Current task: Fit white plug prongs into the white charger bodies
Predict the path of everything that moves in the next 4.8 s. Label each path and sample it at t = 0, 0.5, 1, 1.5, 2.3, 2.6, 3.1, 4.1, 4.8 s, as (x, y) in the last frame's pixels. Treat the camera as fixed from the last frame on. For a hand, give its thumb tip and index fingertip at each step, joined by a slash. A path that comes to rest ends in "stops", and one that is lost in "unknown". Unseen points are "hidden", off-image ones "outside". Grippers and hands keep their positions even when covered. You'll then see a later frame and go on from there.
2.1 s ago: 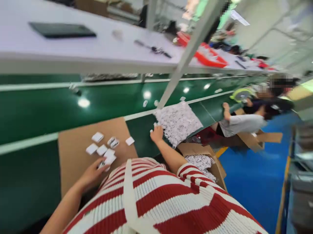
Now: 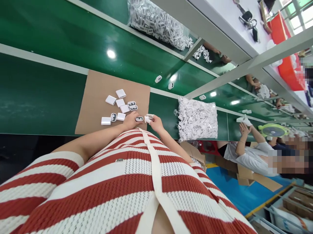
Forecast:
white charger body: (139, 119) (139, 119) (138, 119) (138, 120) (138, 120) (138, 120) (137, 118) (134, 114) (65, 36)
white plug prong piece: (148, 119) (144, 118) (139, 117) (139, 118) (139, 119) (138, 119) (137, 117) (139, 114) (57, 26)
left hand: (143, 124)/(140, 120) (142, 122)/(142, 119) (141, 122)/(141, 119) (142, 122)/(140, 120) (141, 123)/(139, 121) (141, 123)/(139, 122) (139, 122)/(138, 122) (134, 118)/(134, 115) (79, 54)/(66, 45)
right hand: (147, 121)/(146, 116) (146, 119)/(145, 114) (147, 119)/(142, 115) (144, 119)/(141, 115) (145, 120)/(142, 120) (143, 121)/(141, 121) (141, 120)/(139, 119) (162, 115)/(166, 111) (174, 123)/(175, 121)

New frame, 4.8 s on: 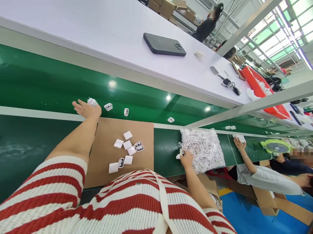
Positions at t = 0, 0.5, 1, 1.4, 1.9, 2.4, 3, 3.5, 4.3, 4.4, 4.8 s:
white charger body: (92, 103) (85, 101) (85, 101) (85, 101) (85, 101) (85, 101) (85, 101) (85, 101) hidden hidden hidden
white plug prong piece: (89, 100) (83, 99) (83, 99) (83, 99) (83, 99) hidden hidden hidden hidden hidden hidden
white charger body: (109, 107) (104, 105) (117, 115) (127, 123) (139, 133) stops
white charger body: (126, 112) (126, 112) (131, 112) (154, 137) (140, 138) stops
white charger body: (171, 120) (171, 120) (171, 120) (171, 120) (171, 120) (171, 132) (158, 169) (156, 173) (154, 171) (156, 172) (156, 152)
white plug prong piece: hidden hidden hidden hidden hidden (205, 159) (178, 191) (165, 192) (159, 178) (159, 177) (167, 162)
left hand: (98, 107)/(89, 102) (108, 105)/(103, 102) (133, 115)/(130, 109) (151, 138)/(155, 133) (154, 126)/(154, 116) (162, 137)/(161, 134) (152, 161)/(152, 155) (152, 160)/(151, 157) (151, 159)/(151, 158) (151, 160)/(151, 158) (145, 143)/(142, 138)
right hand: (183, 155)/(184, 152) (171, 154)/(175, 150) (171, 156)/(172, 150) (170, 155)/(170, 150) (169, 152)/(168, 150) (177, 151)/(173, 150) (159, 159)/(159, 155) (155, 159)/(152, 159) (152, 158)/(149, 157) (152, 159)/(149, 157) (174, 157)/(177, 153)

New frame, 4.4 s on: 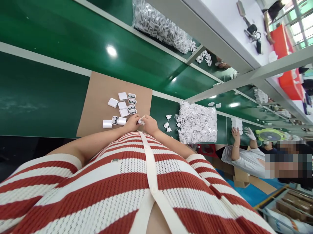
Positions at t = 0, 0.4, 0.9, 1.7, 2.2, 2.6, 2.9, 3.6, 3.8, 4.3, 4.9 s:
white charger body: (141, 122) (141, 94) (124, 56) (113, 73) stops
white plug prong piece: (142, 120) (148, 90) (125, 49) (113, 71) stops
white charger body: (133, 112) (133, 112) (133, 112) (135, 111) (142, 118) (141, 118) (141, 119) stops
white plug prong piece: hidden hidden (164, 122) (156, 124) (153, 125) (154, 124) (149, 123) (147, 121) (143, 120) (141, 120) (140, 119)
left hand: (142, 124)/(142, 123) (137, 105)/(134, 101) (130, 68)/(119, 69) (134, 114)/(133, 108) (142, 121)/(143, 117) (140, 122)/(141, 117) (140, 122)/(141, 118) (140, 122)/(141, 118) (142, 122)/(141, 119) stops
right hand: (143, 123)/(141, 121) (165, 126)/(170, 123) (161, 124)/(165, 124) (152, 121)/(153, 121) (152, 123)/(151, 119) (153, 121)/(153, 118) (148, 122)/(150, 119) (148, 123)/(145, 121) (145, 120)/(143, 120) (145, 121)/(142, 122) (143, 121)/(140, 121)

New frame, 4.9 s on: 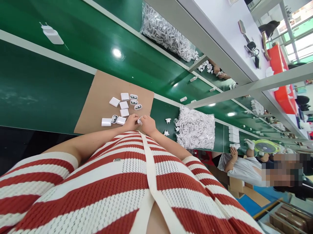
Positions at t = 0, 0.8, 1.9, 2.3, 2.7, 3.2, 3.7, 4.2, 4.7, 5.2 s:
white charger body: (139, 122) (140, 121) (138, 116) (118, 60) (104, 54) stops
white plug prong piece: (140, 120) (147, 123) (142, 114) (117, 56) (102, 49) stops
white charger body: (138, 107) (138, 107) (138, 107) (138, 107) (138, 107) (140, 107) (141, 115) (139, 116) (139, 117) (142, 115)
white plug prong piece: hidden hidden hidden (167, 118) (163, 115) (156, 118) (146, 115) (141, 114) (140, 115) (151, 117)
left hand: (140, 124)/(140, 122) (142, 124)/(142, 121) (139, 117)/(139, 112) (126, 63)/(117, 64) (132, 73)/(124, 73) (138, 109)/(142, 107) (141, 118)/(142, 116) (141, 118)/(140, 117) (141, 119)/(141, 118) (146, 118)/(146, 115)
right hand: (142, 123)/(140, 122) (144, 123)/(144, 118) (150, 122)/(155, 115) (165, 121)/(166, 118) (159, 119)/(159, 116) (152, 119)/(152, 115) (147, 118)/(143, 117) (143, 116)/(141, 117) (143, 117)/(141, 117) (151, 117)/(147, 113)

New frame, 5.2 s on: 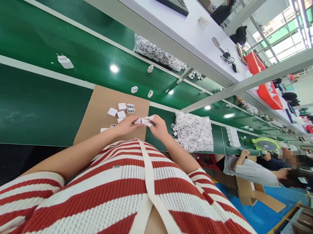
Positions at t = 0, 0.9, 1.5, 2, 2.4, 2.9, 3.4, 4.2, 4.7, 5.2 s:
white charger body: (139, 122) (146, 137) (121, 110) (86, 66) (81, 66) stops
white plug prong piece: (146, 122) (156, 140) (124, 106) (82, 62) (78, 61) stops
white charger body: (134, 89) (134, 89) (134, 89) (134, 89) (106, 59) (144, 123) (141, 128) stops
white plug prong piece: hidden hidden hidden hidden (162, 131) (158, 128) (150, 130) (145, 127) (143, 127) (141, 127)
left hand: (143, 125)/(143, 122) (146, 139)/(144, 137) (124, 113)/(123, 109) (93, 75)/(85, 70) (110, 81)/(104, 78) (141, 126)/(143, 123) (141, 130)/(142, 128) (141, 131)/(142, 128) (142, 131)/(140, 130) (141, 131)/(140, 130)
right hand: (148, 123)/(144, 120) (150, 136)/(148, 131) (154, 132)/(160, 125) unknown

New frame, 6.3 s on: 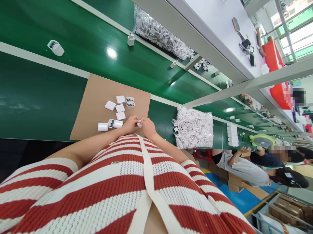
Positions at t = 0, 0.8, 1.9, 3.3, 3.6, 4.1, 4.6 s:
white charger body: (130, 104) (130, 104) (130, 104) (141, 120) (141, 123) stops
white charger body: (139, 124) (139, 125) (136, 65) (101, 69) stops
white plug prong piece: (140, 123) (140, 124) (125, 73) (94, 60) stops
white plug prong piece: hidden hidden hidden (153, 127) (151, 125) (147, 126) (143, 124)
left hand: (140, 126)/(140, 126) (139, 126)/(139, 126) (120, 79)/(118, 77) (138, 122)/(142, 120) (142, 125)/(143, 122) (142, 127)/(143, 124) (142, 127)/(142, 125)
right hand: (142, 124)/(140, 126) (141, 124)/(139, 125) (160, 131)/(163, 127) (155, 128)/(154, 121) (149, 127)/(151, 120) (144, 128)/(146, 122) (146, 126)/(142, 125)

